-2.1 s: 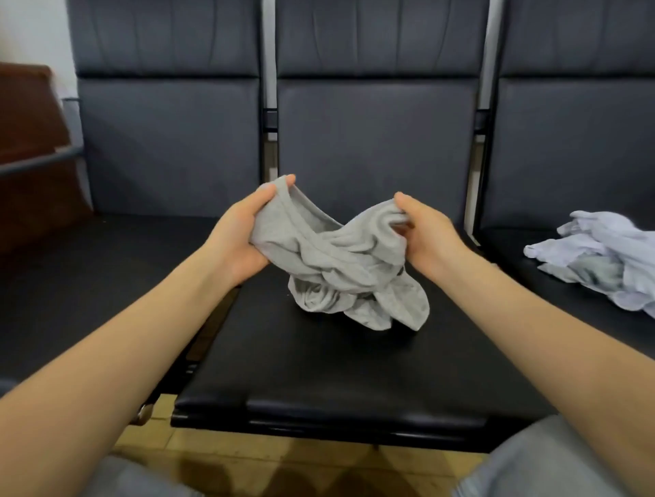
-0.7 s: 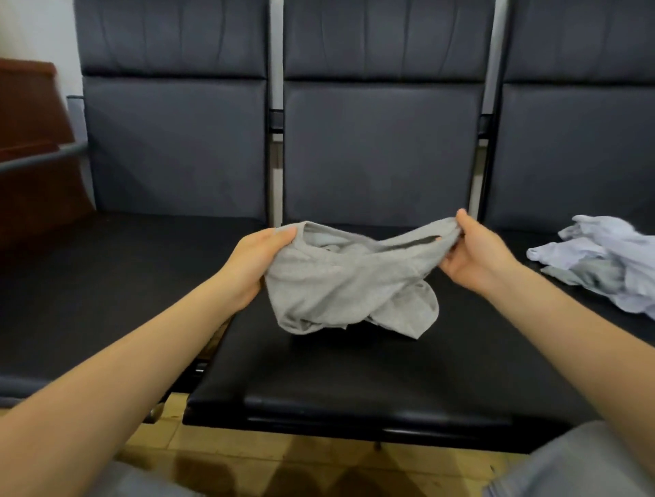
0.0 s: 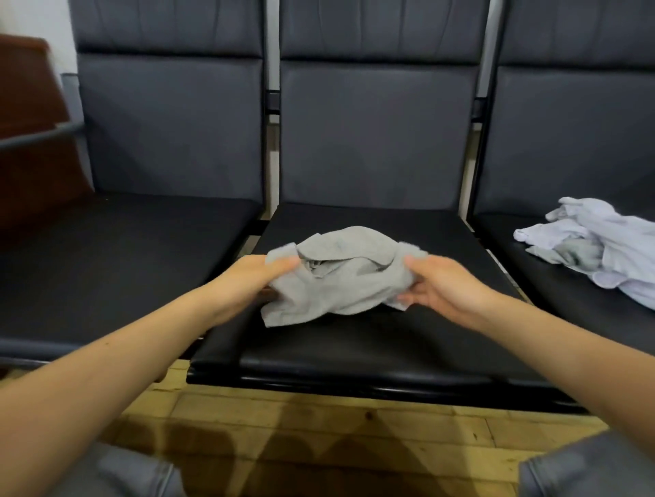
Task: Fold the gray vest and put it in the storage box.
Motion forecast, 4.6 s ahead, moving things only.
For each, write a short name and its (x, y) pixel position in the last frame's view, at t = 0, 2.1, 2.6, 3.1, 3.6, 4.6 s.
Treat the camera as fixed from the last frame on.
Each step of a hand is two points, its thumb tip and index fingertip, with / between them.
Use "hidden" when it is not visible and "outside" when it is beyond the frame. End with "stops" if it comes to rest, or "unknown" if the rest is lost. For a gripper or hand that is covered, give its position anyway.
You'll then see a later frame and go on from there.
gray vest: (343, 279) (375, 277) (373, 298) (369, 302) (356, 301) (386, 270)
left hand: (299, 255)/(305, 268) (321, 174)/(322, 176) (324, 210)/(307, 219) (298, 214)/(293, 224) (300, 224)/(271, 218) (268, 221)/(283, 220)
right hand: (403, 261)/(389, 264) (414, 187)/(416, 186) (435, 212)/(436, 218) (443, 216)/(446, 218) (449, 231)/(463, 238) (522, 214)/(509, 221)

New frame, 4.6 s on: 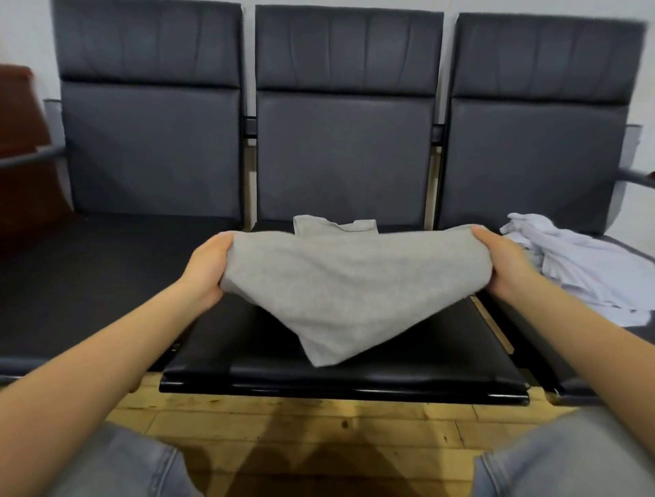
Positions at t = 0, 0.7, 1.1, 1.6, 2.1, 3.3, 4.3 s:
gray vest: (348, 282) (351, 302) (348, 341) (355, 335) (342, 327) (342, 302) (352, 343)
left hand: (239, 239)/(254, 238) (241, 270)/(261, 275) (225, 321)/(221, 342) (264, 277)/(246, 292) (238, 241)/(239, 249) (308, 222)/(293, 221) (285, 272)/(276, 282)
right hand: (465, 230)/(456, 236) (462, 283)/(443, 283) (468, 323)/(472, 337) (439, 295)/(455, 304) (428, 268)/(434, 271) (363, 226)/(364, 221) (393, 262)/(390, 270)

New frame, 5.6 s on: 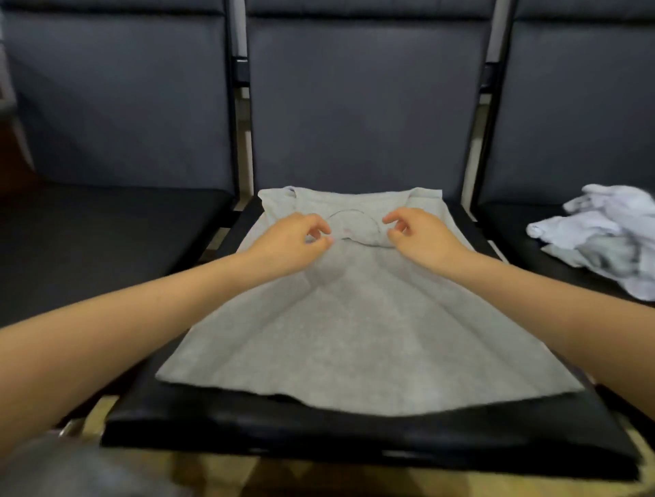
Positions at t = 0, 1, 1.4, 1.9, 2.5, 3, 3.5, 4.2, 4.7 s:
gray vest: (363, 302) (355, 276) (355, 265) (352, 273) (345, 301) (336, 300) (341, 278) (339, 272) (352, 272)
left hand: (332, 235)/(329, 232) (328, 326)/(315, 310) (253, 271)/(221, 288) (198, 237)/(216, 251) (183, 241)/(188, 265) (206, 257)/(196, 283) (204, 219)/(200, 246) (234, 216)/(219, 213) (328, 285)/(316, 258)
right hand: (391, 230)/(384, 221) (371, 333)/(383, 325) (480, 272)/(484, 286) (481, 289)/(514, 314) (531, 276)/(519, 291) (454, 288)/(478, 308) (487, 211)/(479, 218) (435, 228)/(458, 215) (452, 255)/(459, 260)

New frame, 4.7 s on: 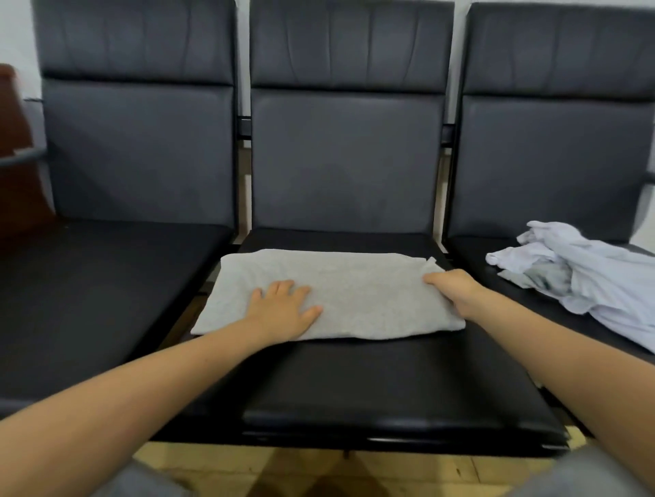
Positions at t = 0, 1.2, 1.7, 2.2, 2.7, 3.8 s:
gray vest: (338, 294) (319, 307) (343, 304) (320, 290) (313, 302) (271, 203)
left hand: (317, 304)/(307, 282) (313, 294)/(298, 278) (298, 277)/(293, 268) (267, 275)/(280, 283) (285, 280)/(274, 299) (238, 168)/(268, 179)
right hand: (421, 278)/(428, 283) (354, 293)/(384, 305) (381, 270)/(383, 276) (317, 247)/(317, 253) (320, 294)/(350, 308) (320, 233)/(304, 270)

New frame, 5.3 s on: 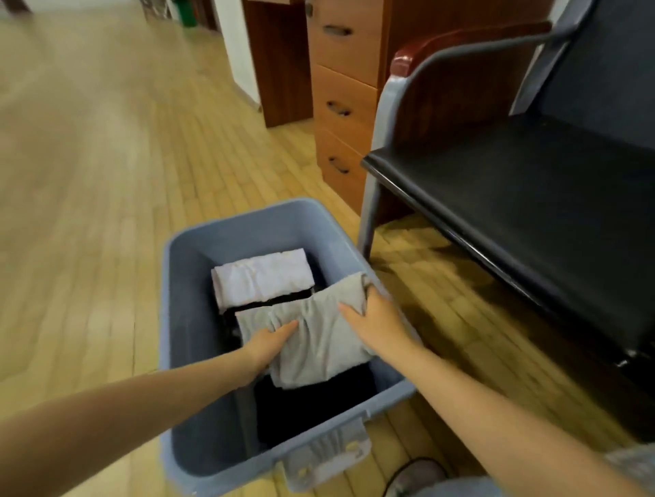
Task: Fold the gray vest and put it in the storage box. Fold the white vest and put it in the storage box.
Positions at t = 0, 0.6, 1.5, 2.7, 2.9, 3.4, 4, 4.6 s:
gray vest: (319, 333) (318, 401) hidden hidden hidden hidden hidden hidden
left hand: (298, 322)/(294, 324) (275, 384)/(265, 398) unknown
right hand: (339, 301)/(354, 288) (342, 342)/(351, 348) unknown

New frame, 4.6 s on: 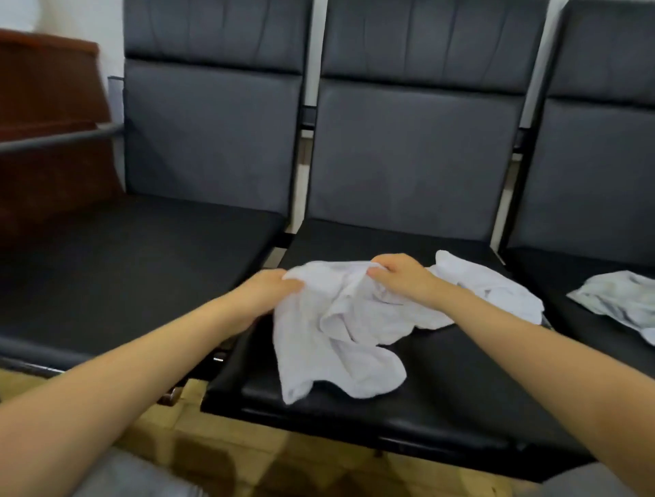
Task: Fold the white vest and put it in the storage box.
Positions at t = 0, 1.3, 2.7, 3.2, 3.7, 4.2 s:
white vest: (363, 313) (436, 292) (432, 286) (436, 284) (473, 221) outside
left hand: (310, 281)/(307, 285) (299, 230)/(298, 222) (352, 225)/(365, 233) (361, 233)/(381, 247) (403, 44)/(402, 40) unknown
right hand: (373, 268)/(380, 281) (348, 299)/(353, 312) (466, 249)/(464, 251) (484, 239)/(491, 243) (603, 20)/(565, 25) unknown

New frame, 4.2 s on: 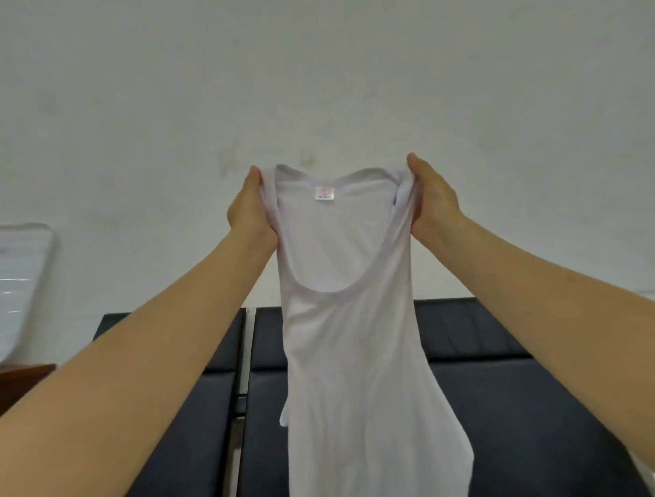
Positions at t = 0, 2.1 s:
white vest: (358, 359) outside
left hand: (264, 164)/(276, 178) outside
right hand: (399, 161)/(396, 170) outside

